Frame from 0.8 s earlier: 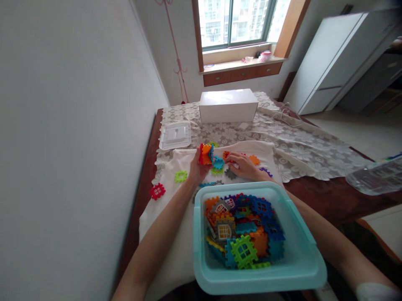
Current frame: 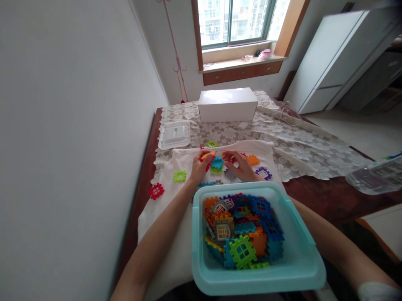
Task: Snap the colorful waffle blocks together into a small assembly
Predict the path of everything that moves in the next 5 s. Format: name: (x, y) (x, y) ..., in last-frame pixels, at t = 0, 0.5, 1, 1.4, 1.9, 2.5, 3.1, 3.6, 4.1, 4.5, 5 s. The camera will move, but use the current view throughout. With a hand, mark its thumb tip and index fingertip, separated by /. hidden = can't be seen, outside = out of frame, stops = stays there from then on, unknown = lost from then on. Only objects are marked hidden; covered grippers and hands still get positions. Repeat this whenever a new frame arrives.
red and orange waffle block assembly: (208, 157) (218, 159) (217, 154) (212, 150) (216, 153) (215, 155) stops
left hand: (213, 154)/(213, 155) (213, 154)/(214, 152) (217, 155)/(211, 149) (210, 150)/(204, 147) (210, 151)/(209, 146) (212, 153)/(212, 147) (215, 153)/(216, 147) (217, 155)/(219, 151) (218, 156)/(220, 153) (219, 157)/(219, 148) (221, 160)/(219, 150)
right hand: (224, 164)/(222, 155) (226, 158)/(224, 155) (223, 160)/(223, 152) (218, 175)/(216, 171) (220, 173)/(216, 172) (219, 171)/(216, 167) (220, 167)/(221, 168) (219, 166)/(219, 167) (220, 167)/(223, 170) (220, 166)/(221, 166) (221, 163)/(225, 166)

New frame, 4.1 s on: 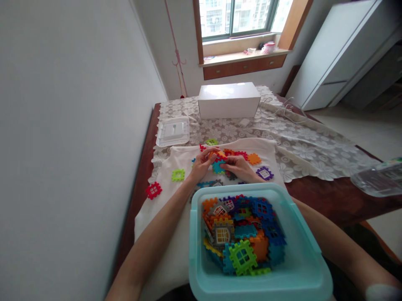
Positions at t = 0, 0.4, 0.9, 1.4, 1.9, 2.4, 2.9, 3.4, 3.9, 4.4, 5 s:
red and orange waffle block assembly: (217, 155) (215, 154) (216, 155) (214, 156) (207, 152) (211, 155) stops
teal solid waffle block: (219, 166) (219, 165) (219, 164) (218, 162) (215, 159) (217, 163) stops
gray solid waffle block: (231, 175) (231, 175) (231, 175) (231, 175) (231, 169) (235, 155) (229, 161) (226, 158) (226, 159) (227, 159) (229, 160)
left hand: (218, 155)/(220, 152) (219, 156)/(219, 147) (222, 159)/(219, 149) (222, 160)/(219, 149) (215, 153)/(211, 144) (219, 158)/(216, 148) stops
right hand: (220, 166)/(223, 169) (220, 165)/(221, 165) (221, 162)/(225, 165) (223, 160)/(223, 160) (228, 175)/(229, 168) (227, 158)/(229, 158) (227, 157)/(230, 152) (228, 158)/(231, 150) (227, 159)/(229, 153) (229, 161)/(229, 154) (229, 158)/(228, 154)

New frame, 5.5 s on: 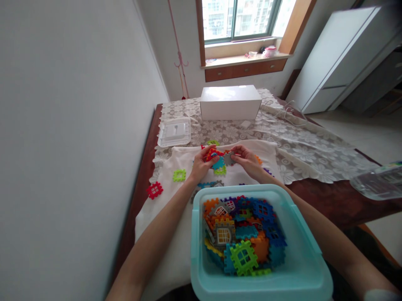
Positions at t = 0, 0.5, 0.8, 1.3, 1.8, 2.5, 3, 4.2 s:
red and orange waffle block assembly: (212, 154) (212, 154) (212, 154) (214, 155) (219, 155) (219, 158) (219, 156) (218, 155)
left hand: (220, 157)/(217, 147) (221, 158)/(217, 146) (220, 156)/(215, 145) (218, 156)/(217, 145) (223, 161)/(220, 150) (223, 167)/(219, 154) (222, 158)/(219, 150) (220, 159)/(218, 160)
right hand: (229, 156)/(232, 153) (228, 159)/(230, 155) (226, 166)/(223, 159) (223, 170)/(222, 161) (225, 166)/(226, 157) (225, 163)/(224, 153) (224, 169)/(222, 153) (228, 163)/(229, 156)

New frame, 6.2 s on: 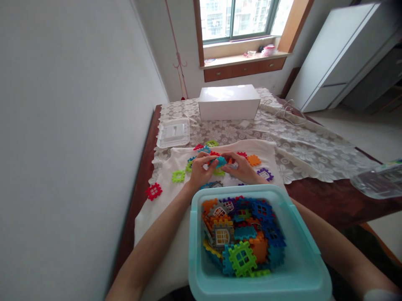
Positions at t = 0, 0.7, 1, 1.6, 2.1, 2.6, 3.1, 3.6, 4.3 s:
red and orange waffle block assembly: (215, 155) (216, 156) (217, 156) (215, 155) (216, 157) (215, 157) (210, 151) (203, 147) (207, 150)
teal solid waffle block: (220, 161) (219, 167) (220, 166) (221, 165) (222, 165) (222, 165) (222, 155) (213, 148) (218, 150)
lime green window waffle block: (219, 171) (219, 171) (219, 171) (219, 171) (219, 171) (219, 171) (219, 171) (218, 172) (222, 162)
left hand: (218, 160)/(219, 159) (212, 157)/(217, 152) (214, 157)/(219, 154) (217, 156)/(217, 149) (219, 160)/(218, 153) (217, 157)/(219, 152) (215, 155)/(212, 147) (207, 149)/(204, 143) (213, 153)/(207, 145)

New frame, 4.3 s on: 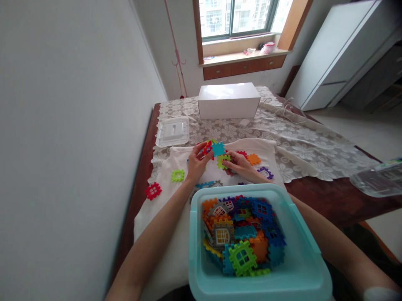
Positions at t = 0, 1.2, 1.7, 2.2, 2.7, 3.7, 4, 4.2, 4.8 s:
red and orange waffle block assembly: (207, 149) (207, 151) (206, 152) (208, 152) (210, 156) (211, 158) stops
lime green window waffle block: (223, 161) (223, 163) (223, 164) (223, 163) (225, 162) (227, 162) (231, 160) stops
left hand: (213, 152)/(207, 144) (215, 154)/(211, 143) (216, 154)/(210, 146) (216, 154)/(213, 145) (220, 158)/(214, 151) (221, 159)/(214, 160) (220, 159)/(213, 159) (220, 159)/(214, 160) (222, 161)/(217, 161)
right hand: (221, 163)/(224, 162) (222, 162)/(222, 164) (222, 163)/(220, 164) (223, 162)/(220, 162) (225, 160)/(221, 161) (226, 156)/(225, 162) (227, 153)/(228, 158) (226, 156)/(225, 156) (224, 158)/(225, 158)

